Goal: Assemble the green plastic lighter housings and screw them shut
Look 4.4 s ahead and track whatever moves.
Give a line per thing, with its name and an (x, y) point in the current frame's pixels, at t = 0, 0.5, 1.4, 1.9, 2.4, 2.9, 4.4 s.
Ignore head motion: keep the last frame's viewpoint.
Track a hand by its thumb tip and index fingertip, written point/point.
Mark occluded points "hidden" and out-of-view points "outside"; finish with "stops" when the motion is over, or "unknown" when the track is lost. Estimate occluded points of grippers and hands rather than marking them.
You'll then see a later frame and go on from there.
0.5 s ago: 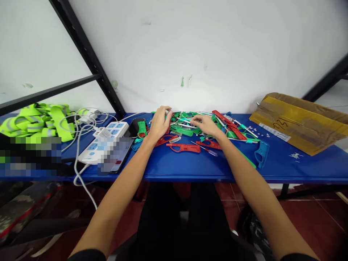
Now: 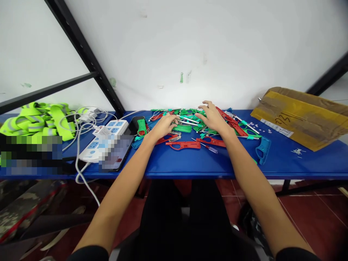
green plastic lighter housing: (183, 128) (171, 108) hidden hidden hidden hidden hidden
metal lighter tube with green tip and wires: hidden hidden (212, 93) (204, 101) (197, 107) (201, 110) (202, 109)
left hand: (176, 124)/(181, 121) (165, 111)/(169, 107) (175, 114)/(176, 108) (175, 106)/(176, 102) (181, 109)/(187, 105) (189, 114)/(193, 116) (190, 116)/(189, 117)
right hand: (196, 112)/(197, 108) (190, 121)/(191, 122) (217, 94)/(218, 96) (209, 99)/(213, 99) (198, 106)/(202, 106) (204, 100)/(206, 106) (208, 105)/(209, 102)

